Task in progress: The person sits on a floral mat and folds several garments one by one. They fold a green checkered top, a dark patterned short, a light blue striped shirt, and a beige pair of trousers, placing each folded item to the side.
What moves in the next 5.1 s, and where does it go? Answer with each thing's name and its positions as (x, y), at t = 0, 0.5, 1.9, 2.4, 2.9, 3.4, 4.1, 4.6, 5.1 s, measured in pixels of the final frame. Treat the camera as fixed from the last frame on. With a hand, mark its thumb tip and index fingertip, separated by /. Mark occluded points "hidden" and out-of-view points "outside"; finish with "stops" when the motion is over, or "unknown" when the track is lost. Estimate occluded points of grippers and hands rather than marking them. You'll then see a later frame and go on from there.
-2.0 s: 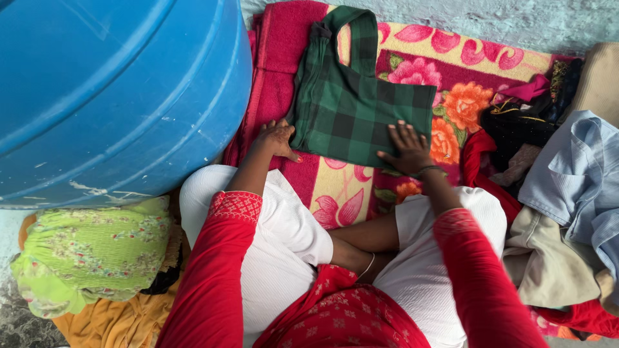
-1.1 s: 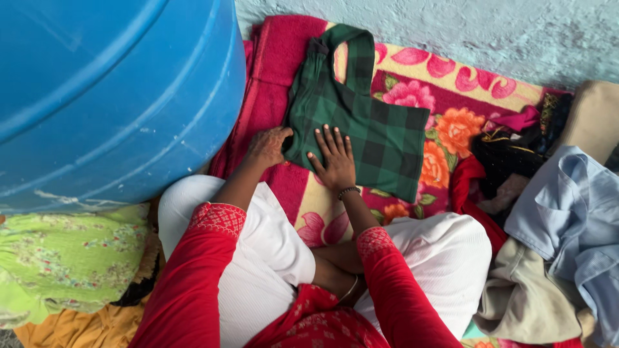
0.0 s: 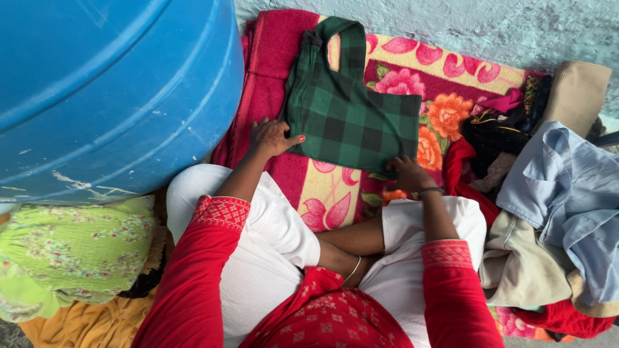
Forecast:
left hand: (300, 141)/(283, 129) (304, 121)/(292, 103) (297, 126)/(296, 120) (300, 138)/(300, 130) (291, 134)/(283, 101) (292, 144)/(282, 100) (298, 128)/(290, 96) (287, 138)/(285, 105) (291, 141)/(277, 94)
right hand: (387, 184)/(391, 164) (397, 167)/(397, 160) (406, 152)/(410, 147) (406, 157)/(410, 152) (408, 152)/(414, 141) (406, 150)/(412, 138) (411, 149)/(416, 137) (410, 156)/(419, 142) (408, 156)/(419, 142)

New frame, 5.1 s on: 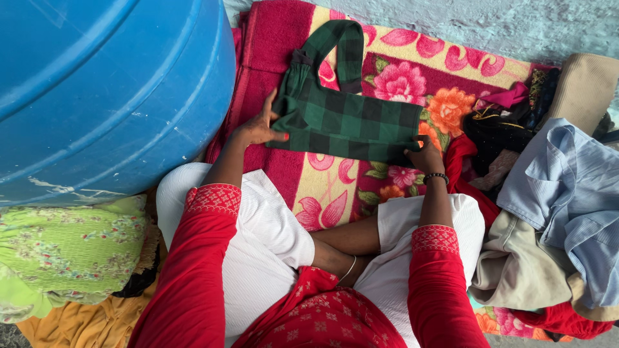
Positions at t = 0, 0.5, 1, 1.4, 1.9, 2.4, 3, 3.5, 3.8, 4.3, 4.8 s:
left hand: (285, 139)/(270, 90) (286, 140)/(271, 92) (282, 140)/(278, 91) (287, 137)/(272, 93) (285, 138)/(271, 95) (286, 141)/(273, 98) (277, 98)/(267, 123) (279, 107)/(277, 114) (274, 104)/(274, 111) (270, 68)/(272, 61) (310, 150)/(324, 121)
right hand: (406, 153)/(417, 138) (405, 153)/(415, 137) (406, 154)/(416, 139) (370, 136)/(385, 115) (335, 144)/(344, 123) (396, 140)/(418, 125) (364, 148)/(386, 118) (360, 147)/(378, 121) (359, 148)/(378, 121) (359, 148)/(377, 122) (416, 122)/(410, 117)

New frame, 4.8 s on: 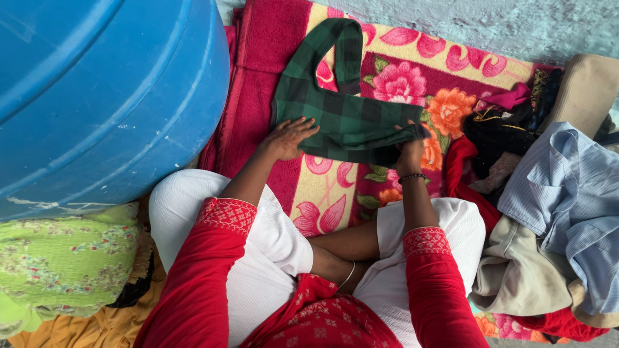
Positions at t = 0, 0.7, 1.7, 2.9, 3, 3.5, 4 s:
green checkered top: (340, 118) (340, 123) (341, 122) (343, 121) (343, 121) (340, 122) (338, 135)
left hand: (306, 155)/(320, 126) (304, 123)/(301, 118) (304, 137)/(310, 114) (302, 160)/(311, 124) (299, 160)/(308, 123) (290, 138)/(301, 120) (292, 174)/(297, 141)
right hand: (415, 125)/(408, 120) (412, 132)/(422, 125) (402, 147)/(408, 149) (379, 149)/(401, 125) (384, 164)/(406, 128) (401, 163)/(393, 154) (382, 169)/(384, 164)

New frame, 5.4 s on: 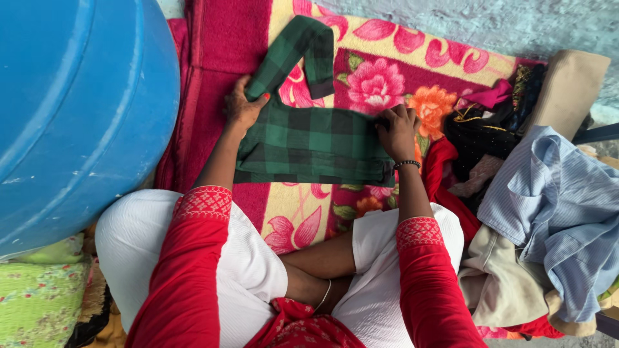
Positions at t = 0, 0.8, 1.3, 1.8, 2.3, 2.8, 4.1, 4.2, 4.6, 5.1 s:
green checkered top: (311, 140) (298, 152) (300, 148) (300, 148) (308, 147) (308, 144) (308, 145) (307, 146) (313, 158) (306, 149)
left hand: (269, 99)/(248, 78) (249, 150)/(242, 111) (267, 157)/(254, 120) (273, 157)/(257, 119) (274, 168)/(260, 121) unknown
right hand: (378, 127)/(380, 117) (371, 138)/(368, 130) (347, 141)/(356, 119) (351, 131)/(367, 106) (329, 104)/(329, 86) (327, 111)/(328, 92) (352, 152)/(365, 139) (347, 155)/(356, 146) (382, 164)/(378, 164) (321, 162)/(326, 134)

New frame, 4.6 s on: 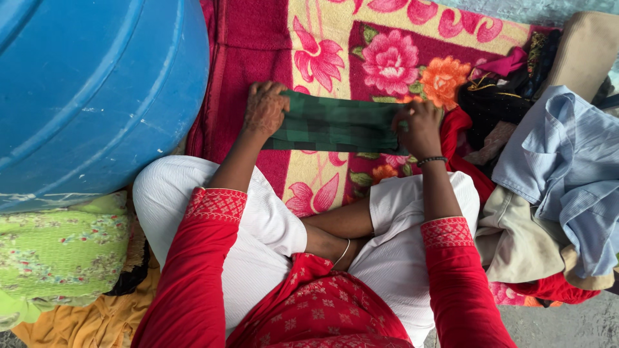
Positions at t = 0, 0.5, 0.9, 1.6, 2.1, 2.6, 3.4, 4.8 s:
green checkered top: (335, 125) (327, 119) (330, 122) (359, 127) (327, 122) stops
left hand: (282, 113)/(285, 109) (308, 153)/(306, 116) (310, 146)/(307, 115) (319, 112)/(325, 110) (316, 114)/(308, 106) (329, 125)/(326, 95) (351, 130)/(347, 125) outside
right hand: (400, 128)/(396, 127) (341, 130)/(346, 104) (387, 120)/(421, 111) (409, 115)/(425, 105) (342, 110)/(348, 94) (329, 118)/(332, 97) (354, 120)/(372, 98) (356, 121)/(371, 104)

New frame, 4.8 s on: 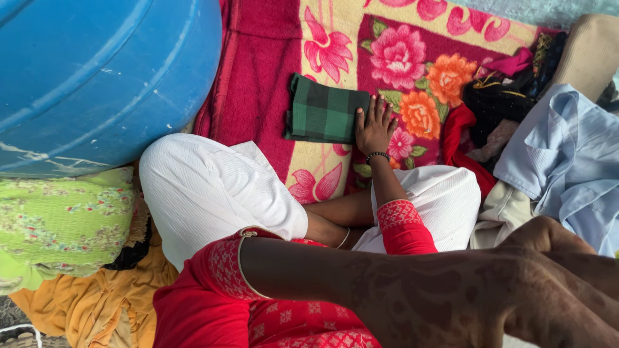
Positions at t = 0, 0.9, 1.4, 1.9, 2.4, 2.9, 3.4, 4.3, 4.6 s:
green checkered top: (329, 113) (329, 113) (329, 113) (329, 113) (329, 113) (331, 106) (347, 98) (339, 122) (352, 99)
left hand: outside outside (523, 242)/(552, 237) (324, 119)/(327, 103) (325, 148)/(321, 107) (331, 112)/(322, 114) (320, 110)/(324, 122) (334, 115)/(331, 113) (338, 110)/(336, 91)
right hand: (359, 110)/(376, 94) (359, 110)/(376, 94) (358, 110)/(374, 95) (355, 100)/(373, 82) (338, 106)/(353, 83) (350, 96)/(358, 95) (321, 141)/(320, 123) (349, 106)/(366, 107) (366, 93)/(376, 78)

